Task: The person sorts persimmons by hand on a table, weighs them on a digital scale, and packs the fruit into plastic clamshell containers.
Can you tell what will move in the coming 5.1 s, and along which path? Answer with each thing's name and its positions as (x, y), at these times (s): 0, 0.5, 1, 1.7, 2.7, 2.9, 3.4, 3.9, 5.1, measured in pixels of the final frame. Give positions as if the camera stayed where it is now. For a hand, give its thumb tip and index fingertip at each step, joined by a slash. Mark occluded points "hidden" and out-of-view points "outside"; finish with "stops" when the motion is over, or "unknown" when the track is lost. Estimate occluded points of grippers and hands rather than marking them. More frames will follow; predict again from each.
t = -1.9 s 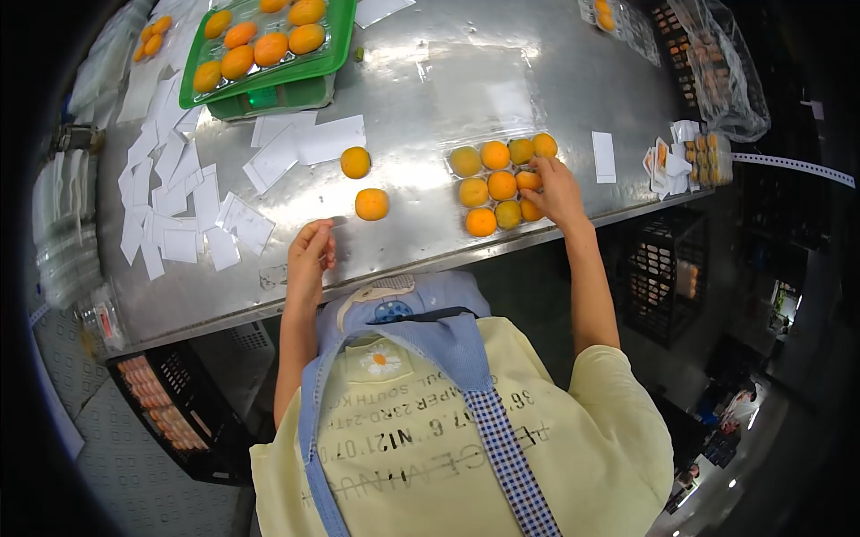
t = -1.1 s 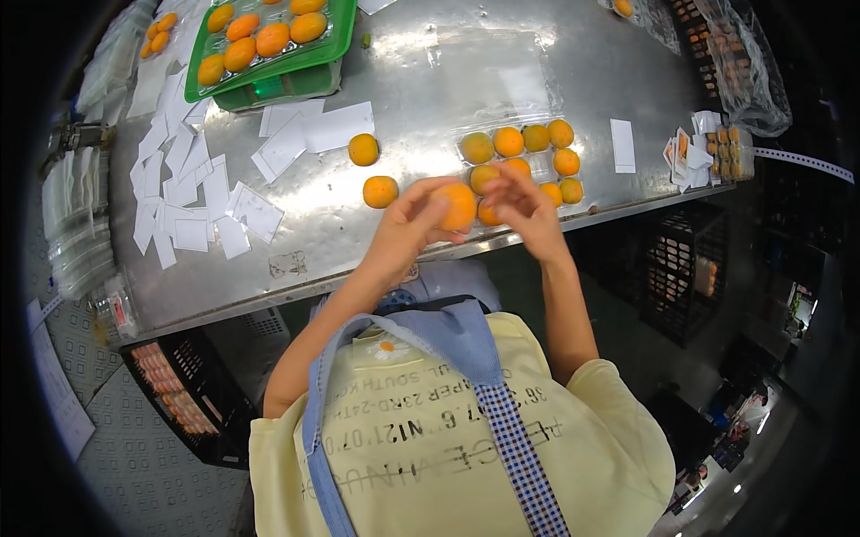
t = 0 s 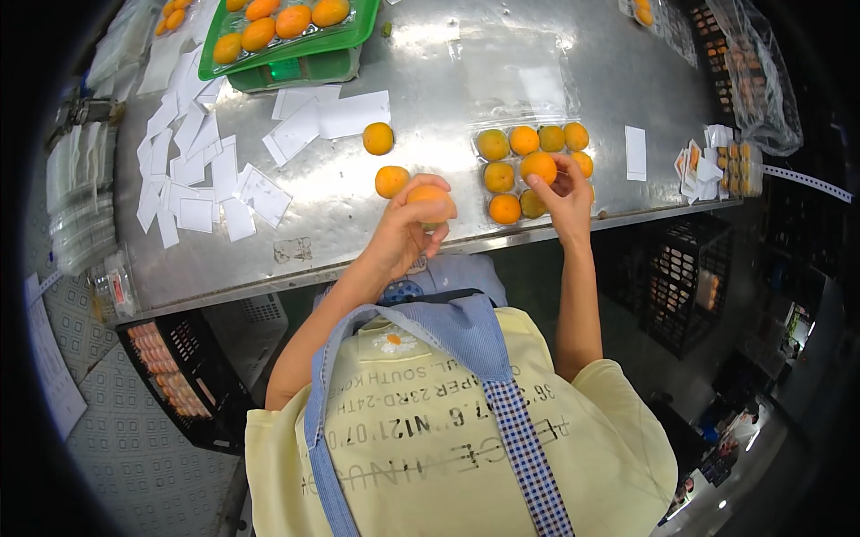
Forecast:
orange persimmon: (427, 203) (425, 216) (394, 215) (298, 170) (266, 126) (254, 123) outside outside outside
orange persimmon: (539, 169) (468, 186) (417, 180) outside outside stops
left hand: (437, 196)/(447, 188) (446, 200)/(450, 176) (393, 184)/(412, 176) (265, 169)/(288, 136) (223, 137)/(259, 112) (220, 136)/(257, 109) (243, 155)/(265, 143) (261, 158)/(274, 149) (306, 191)/(318, 185)
right hand: (533, 176)/(545, 157) (478, 194)/(472, 167) (447, 184)/(454, 143) outside (231, 129)/(218, 99) (238, 137)/(221, 108) outside outside (573, 208)/(582, 178)

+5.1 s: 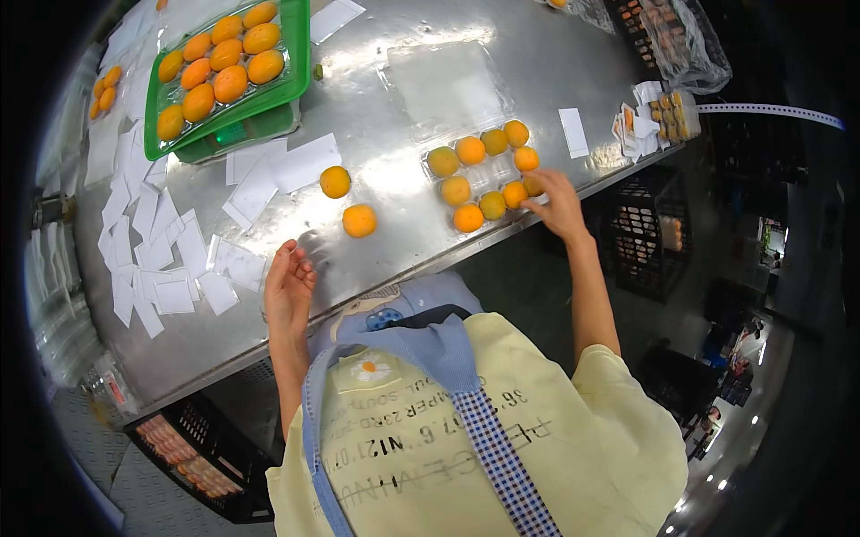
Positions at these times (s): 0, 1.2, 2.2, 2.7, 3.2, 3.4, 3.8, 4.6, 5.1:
orange persimmon: (515, 193) (451, 195) (156, 86) (171, 94) stops
left hand: (283, 251)/(292, 242) (287, 265)/(297, 255) (249, 282)/(255, 273) (264, 288)/(264, 283) (265, 289)/(264, 284) (266, 287)/(264, 282) stops
right hand: (530, 201)/(531, 172) (453, 216)/(456, 175) (147, 112)/(158, 72) (158, 107)/(165, 78) (142, 94)/(152, 78) (165, 74)/(183, 66) (254, 28)/(280, 43) (172, 132)/(158, 106) (154, 85)/(154, 66)

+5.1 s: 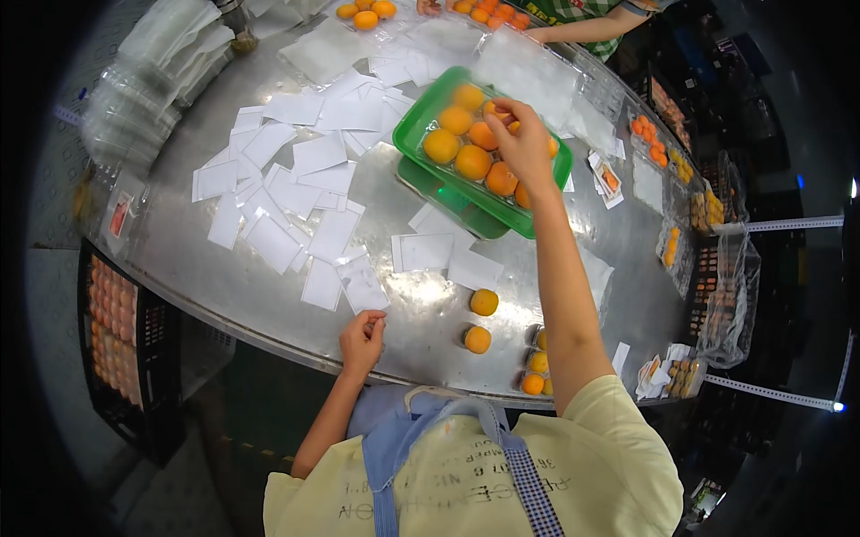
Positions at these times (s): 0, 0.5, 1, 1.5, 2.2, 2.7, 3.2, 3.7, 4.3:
orange persimmon: (473, 161) (473, 162) (589, 243) (506, 352) stops
orange persimmon: (586, 365) (586, 365) (586, 365) (586, 365) (586, 365) (586, 365) (586, 364) (601, 365) (525, 357)
left hand: (381, 322)/(381, 318) (381, 320)/(382, 315) (383, 319)/(383, 315) (383, 320)/(384, 316) (385, 320)/(385, 315) (385, 320)/(385, 314) (384, 319)/(384, 313) (384, 319)/(383, 312) (511, 381)/(522, 340)
right hand: (487, 121)/(495, 105) (473, 173)/(484, 145) (611, 237)/(594, 218) (505, 361)/(518, 339) (566, 375)/(578, 370) (587, 379)/(588, 379) (583, 369)/(595, 363) (612, 374)/(602, 361) (541, 355)/(524, 345)

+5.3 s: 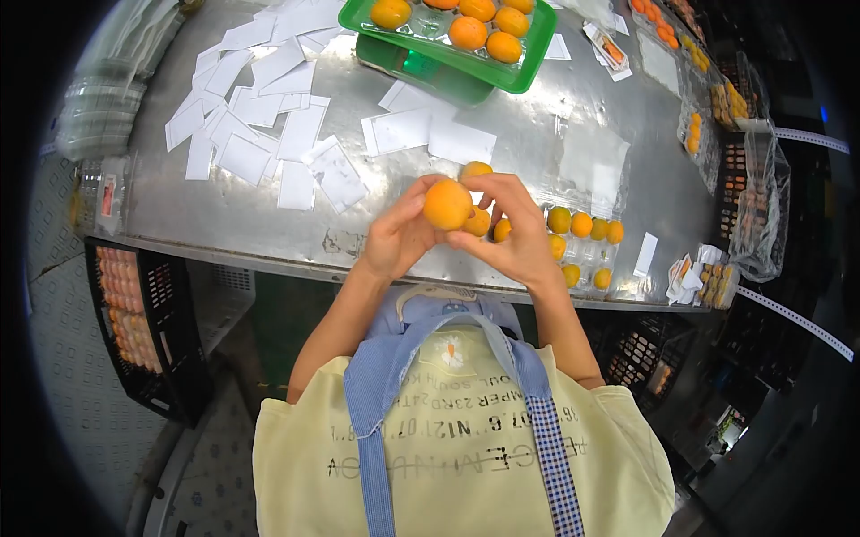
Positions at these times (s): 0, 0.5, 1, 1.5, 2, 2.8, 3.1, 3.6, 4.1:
orange persimmon: (447, 204) (479, 109) (428, 17) stops
left hand: (415, 191)/(451, 179) (386, 163)/(420, 164) (340, 153)/(380, 157) (313, 177)/(395, 164) (301, 226)/(402, 216) (300, 214)/(413, 195) (316, 195)/(414, 192) (341, 168)/(438, 169) (474, 200)/(456, 150)
right hand: (461, 229)/(471, 184) (471, 127)/(485, 88) (423, 24)/outside (371, 121)/(367, 97) (363, 241)/(376, 233) (366, 220)/(375, 220) (369, 221)/(378, 214) (386, 168)/(414, 177) (410, 132)/(428, 155)

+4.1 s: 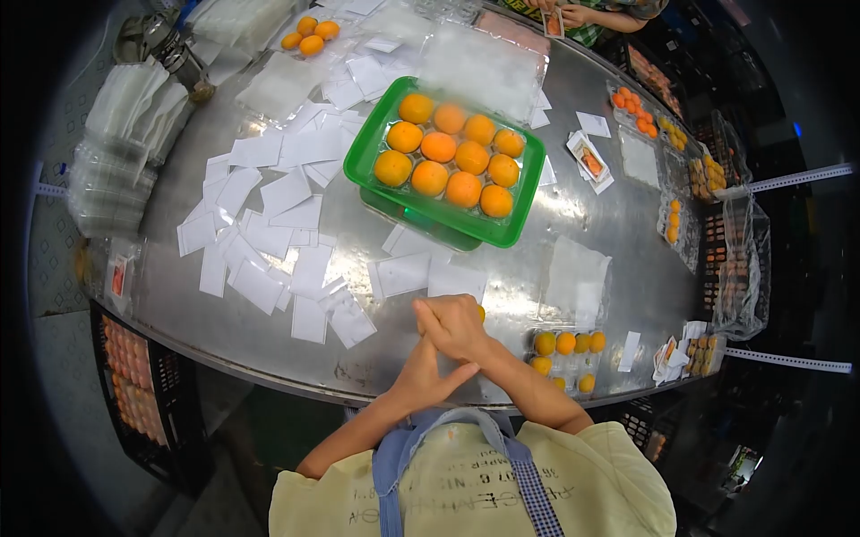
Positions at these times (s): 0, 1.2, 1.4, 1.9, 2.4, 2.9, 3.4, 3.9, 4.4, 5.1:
yellow-orange persimmon: (417, 107) (508, 104) (574, 196) (504, 334) stops
yellow-orange persimmon: (539, 365) (539, 365) (539, 365) (539, 365) (539, 365) (539, 365) (539, 365) (539, 365) (539, 365) (499, 393)
left hand: (469, 366)/(454, 320) (396, 330)/(397, 317) (407, 333)/(408, 322) (433, 351)/(435, 338) (425, 362)/(425, 363) (414, 367)/(423, 357) (436, 387)/(426, 394) (422, 387)/(424, 383) (435, 388)/(433, 395) (515, 404)/(516, 387)
right hand: (415, 308)/(431, 324) (521, 94)/(497, 80) (584, 172)/(569, 170) (497, 343)/(511, 320) (511, 329)/(520, 307) (581, 345)/(587, 336) (581, 375)/(587, 366) (591, 375)/(596, 367) (567, 383)/(578, 374) (517, 423)/(532, 395)

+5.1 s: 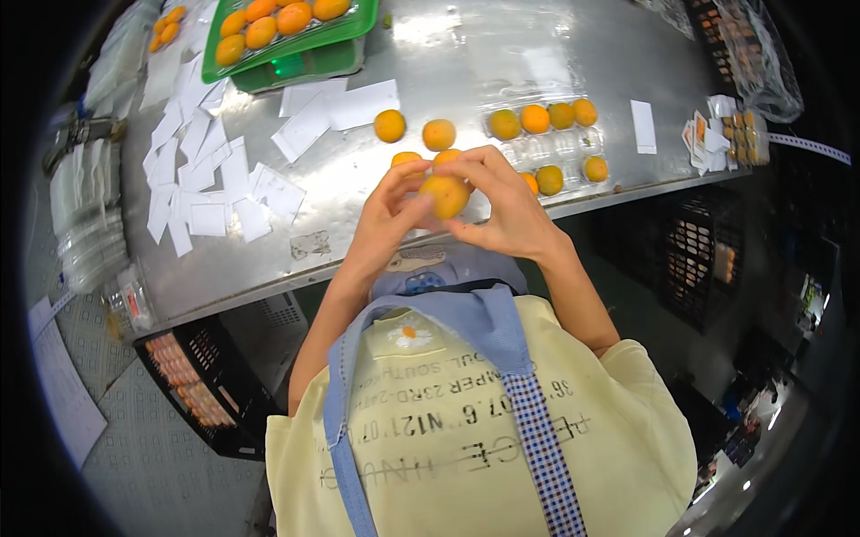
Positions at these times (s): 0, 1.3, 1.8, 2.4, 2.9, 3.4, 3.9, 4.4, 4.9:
yellow-orange persimmon: (445, 196) (395, 175) (393, 177) (394, 183) (399, 182) (387, 187) (387, 182) (384, 179) (380, 174)
left hand: (427, 188)/(433, 168) (378, 195)/(361, 156) (355, 174)/(368, 155) (354, 177)/(379, 160) (388, 181)/(401, 169) (338, 170)/(381, 158) (374, 185)/(379, 159) (355, 181)/(373, 158) (331, 174)/(361, 154)
right hand: (453, 219)/(444, 166) (399, 182)/(396, 155) (406, 165)/(404, 162) (389, 179)/(378, 161) (371, 149)/(362, 134) (415, 129)/(402, 133) (406, 140)/(400, 142) (376, 160)/(370, 147) (366, 179)/(359, 155)

